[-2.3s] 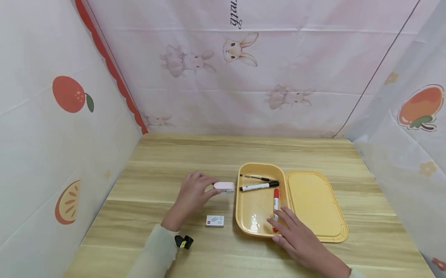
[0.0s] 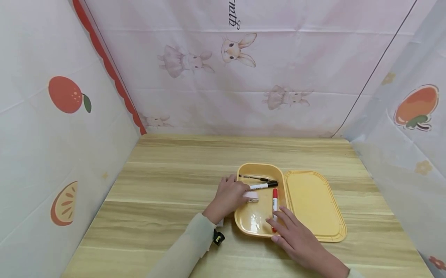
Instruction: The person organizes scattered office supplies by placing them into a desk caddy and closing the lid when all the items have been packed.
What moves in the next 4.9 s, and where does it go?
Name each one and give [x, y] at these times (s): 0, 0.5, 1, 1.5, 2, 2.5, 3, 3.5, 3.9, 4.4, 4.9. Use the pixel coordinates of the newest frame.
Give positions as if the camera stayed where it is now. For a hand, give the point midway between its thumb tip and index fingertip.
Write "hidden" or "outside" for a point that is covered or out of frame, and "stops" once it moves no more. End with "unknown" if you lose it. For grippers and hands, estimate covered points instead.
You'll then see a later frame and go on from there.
small white box of staples: [220, 222] [220, 222] [220, 222] [220, 222] [220, 222] [220, 222] [220, 222] [213, 222] [213, 221] [213, 214] [221, 203]
left hand: [247, 195] [247, 191] [248, 188] [241, 192] [224, 197] [214, 209] [209, 217] [209, 220] [208, 221] [208, 214] [216, 203]

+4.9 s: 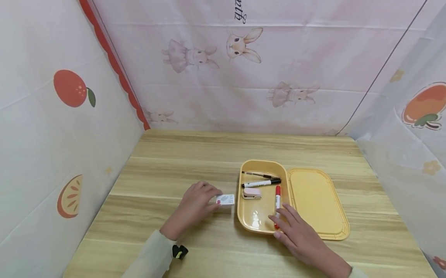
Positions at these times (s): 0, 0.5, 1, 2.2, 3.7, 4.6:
small white box of staples: [225, 200] [242, 198] [252, 197] [258, 207] hidden [256, 207]
left hand: [219, 200] [235, 197] [245, 197] [250, 207] [271, 207] [313, 216]
right hand: [268, 224] [268, 224] [268, 224] [268, 224] [273, 219] [308, 178]

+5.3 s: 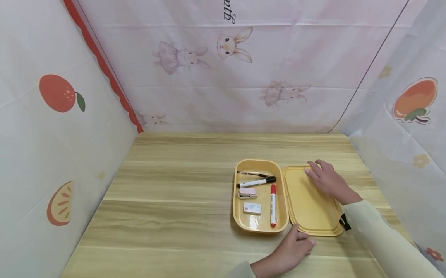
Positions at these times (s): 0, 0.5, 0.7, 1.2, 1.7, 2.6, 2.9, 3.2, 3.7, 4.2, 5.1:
yellow plastic lid: [313, 199] [313, 199] [313, 199] [318, 201] [323, 200] [306, 194] [292, 193] [277, 191] [263, 193] [257, 196] [257, 200]
left hand: [304, 230] [296, 234] [297, 235] [306, 236] [306, 234] [283, 220] [270, 216] [253, 213] [239, 218] [230, 221] [227, 223]
right hand: [304, 166] [302, 166] [301, 167] [308, 166] [319, 163] [306, 154] [294, 154] [279, 152] [267, 153] [269, 160] [270, 160]

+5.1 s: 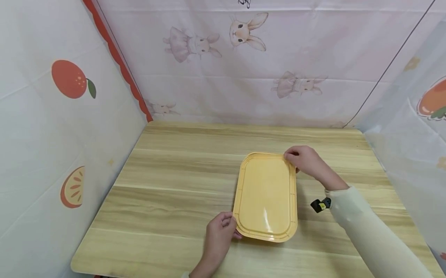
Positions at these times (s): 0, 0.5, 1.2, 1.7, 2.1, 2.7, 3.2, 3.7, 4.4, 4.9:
yellow plastic lid: [266, 195] [277, 190] [273, 194] [288, 194] [284, 179] [274, 187] [270, 185] stops
left hand: [234, 216] [248, 214] [270, 225] [269, 214] [241, 205] [242, 215] [240, 207] [239, 206] [240, 206] [235, 176]

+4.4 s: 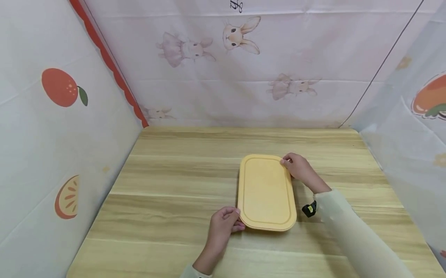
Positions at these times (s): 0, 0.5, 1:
left hand: [237, 211] [232, 180] [253, 163]
right hand: [278, 161] [284, 161] [264, 191]

